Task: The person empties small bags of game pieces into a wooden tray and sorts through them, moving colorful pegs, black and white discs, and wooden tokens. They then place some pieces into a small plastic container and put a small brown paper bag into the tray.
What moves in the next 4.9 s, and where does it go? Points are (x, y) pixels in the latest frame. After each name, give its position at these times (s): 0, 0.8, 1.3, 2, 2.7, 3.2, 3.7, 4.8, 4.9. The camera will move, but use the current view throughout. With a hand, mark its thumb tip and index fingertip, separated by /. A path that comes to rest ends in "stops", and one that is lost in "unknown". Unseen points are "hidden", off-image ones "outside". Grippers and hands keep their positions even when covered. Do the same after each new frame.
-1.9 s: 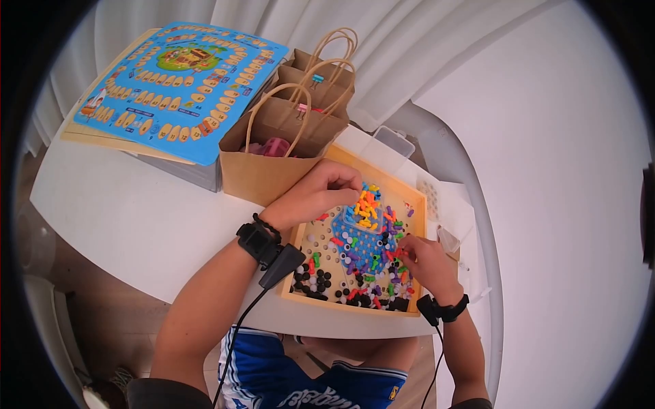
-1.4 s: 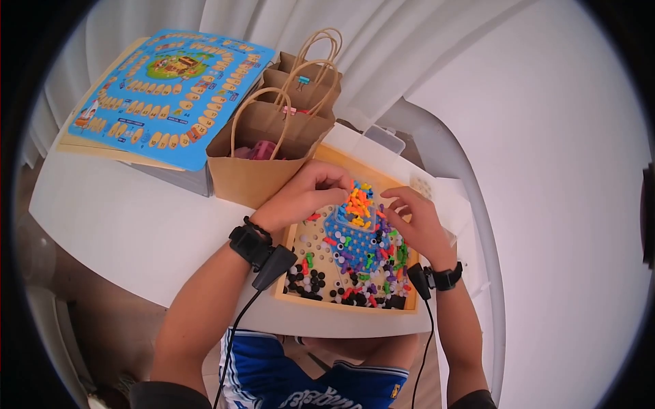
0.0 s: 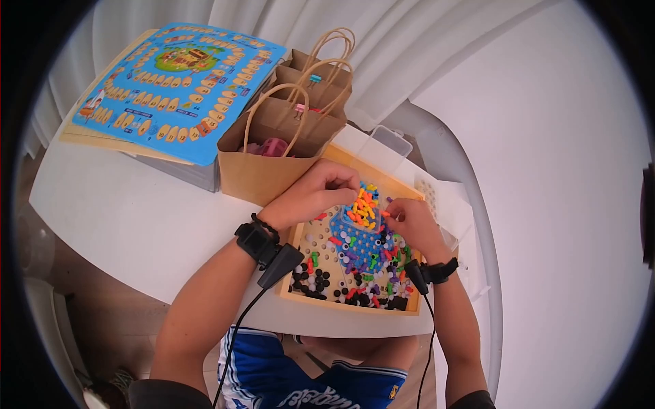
orange peg: hidden hidden hidden hidden hidden (406, 271) (407, 271) (430, 283) (431, 284)
right hand: (389, 219)/(391, 214) (384, 222)/(386, 217) (401, 221)/(402, 217) (404, 277)/(408, 271) (397, 282)/(392, 279) (432, 267)/(431, 263) (408, 281)/(408, 271) (429, 286)/(428, 279) (430, 287)/(430, 280)

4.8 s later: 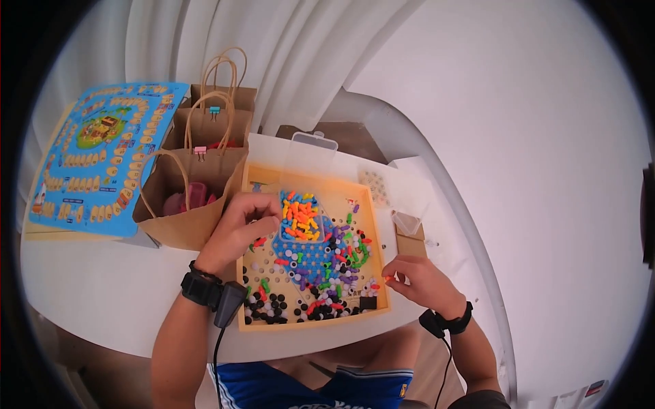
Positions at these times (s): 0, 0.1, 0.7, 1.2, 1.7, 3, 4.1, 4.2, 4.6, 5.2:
orange peg: (389, 279) (391, 280) (373, 245) (369, 248) (362, 279) hidden hidden hidden hidden hidden
right hand: (391, 281)/(387, 275) (392, 282)/(390, 276) (375, 250)/(373, 244) (371, 255)/(367, 249) (363, 285)/(362, 279) (328, 302)/(323, 297) (348, 285)/(345, 276) (351, 294)/(347, 287) (353, 295)/(350, 290) (341, 304)/(340, 295)

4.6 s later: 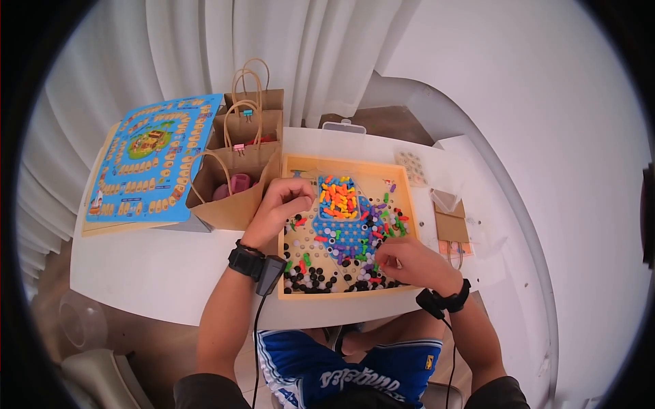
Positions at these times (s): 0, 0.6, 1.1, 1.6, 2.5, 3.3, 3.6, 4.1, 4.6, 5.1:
green peg: (307, 259) (307, 259) (307, 259) (307, 259) (307, 259) (307, 259) (307, 259) (307, 259) (314, 262) (323, 266)
left hand: (311, 201)/(306, 206) (311, 202)/(306, 207) (309, 203)/(304, 207) (310, 202)/(307, 206) (310, 202)/(307, 207) (309, 202)/(306, 206) (318, 206)/(315, 209) (312, 269)/(320, 262) (316, 276)/(323, 265) (309, 271)/(321, 261)
right hand: (385, 268)/(382, 264) (374, 277)/(373, 268) (364, 205)/(360, 195) (382, 236)/(379, 226) (385, 227)/(384, 221) (430, 197)/(424, 198) (427, 201)/(423, 204) (425, 205)/(421, 206) stops

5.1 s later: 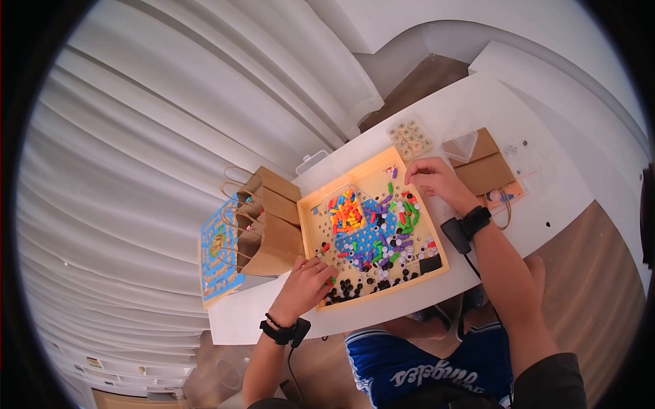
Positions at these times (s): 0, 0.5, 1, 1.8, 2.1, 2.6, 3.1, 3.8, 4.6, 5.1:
red peg: (325, 248) (325, 248) (325, 248) (325, 248) (325, 248) (325, 248) (325, 248) (324, 244) (338, 223) hidden
green peg: (334, 280) (343, 270) stops
left hand: (329, 286)/(334, 276) (320, 289)/(324, 283) (328, 297)/(331, 291) (319, 274)/(322, 269) (326, 288)/(327, 279) (325, 257)/(323, 253) (333, 232)/(332, 225) (326, 245)/(323, 242) (340, 228)/(338, 220) (370, 270)/(367, 264)

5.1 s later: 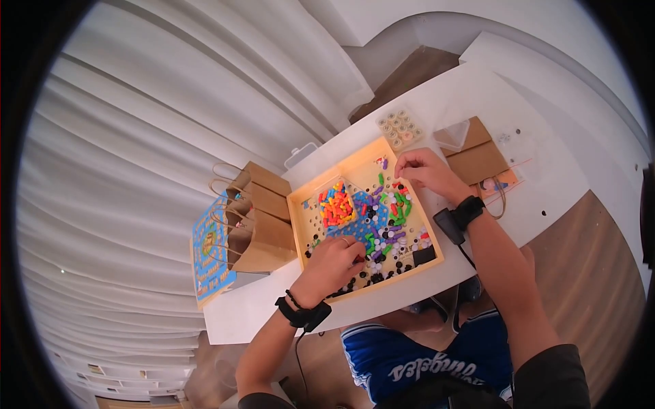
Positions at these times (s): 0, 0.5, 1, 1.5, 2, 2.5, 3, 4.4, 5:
red peg: (364, 210) (364, 210) (365, 206) (343, 202) hidden hidden hidden hidden hidden
red peg: hidden hidden hidden hidden hidden hidden hidden (384, 199) (401, 234)
left hand: (362, 264)/(359, 258) (359, 256)/(359, 252) (361, 208)/(361, 205) (349, 204)/(349, 196) (313, 218)/(312, 221) (294, 230)/(303, 237) (298, 235)/(304, 240) stops
right hand: (401, 175)/(400, 178) (401, 175)/(400, 179) (401, 175)/(400, 178) (401, 177)/(399, 178) (402, 176)/(401, 179) (403, 175)/(399, 177) (388, 186)/(381, 185) (385, 194)/(380, 195) (402, 233)/(398, 231)

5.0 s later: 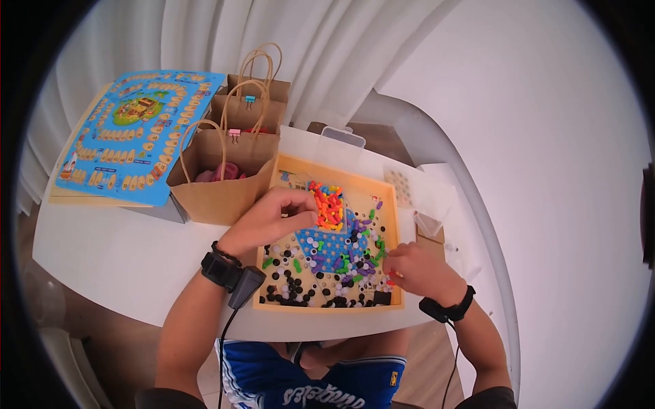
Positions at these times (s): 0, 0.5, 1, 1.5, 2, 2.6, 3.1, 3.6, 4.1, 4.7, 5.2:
green peg: (267, 263) (267, 263) (267, 263) (267, 263) (267, 263) hidden hidden (289, 265) hidden hidden hidden
left hand: (318, 221)/(310, 224) (318, 221)/(311, 224) (317, 221)/(309, 223) (316, 220)/(311, 224) (314, 218)/(309, 220) (280, 269)/(285, 258) (300, 269)/(311, 263) (300, 256)/(310, 249) (294, 256)/(303, 250) (331, 241)/(340, 239) (347, 254)/(352, 249)
right hand: (393, 274)/(392, 271) (385, 281)/(386, 277) (372, 203)/(371, 198) (422, 208)/(417, 218) (419, 210)/(415, 224) (416, 213)/(412, 225) stops

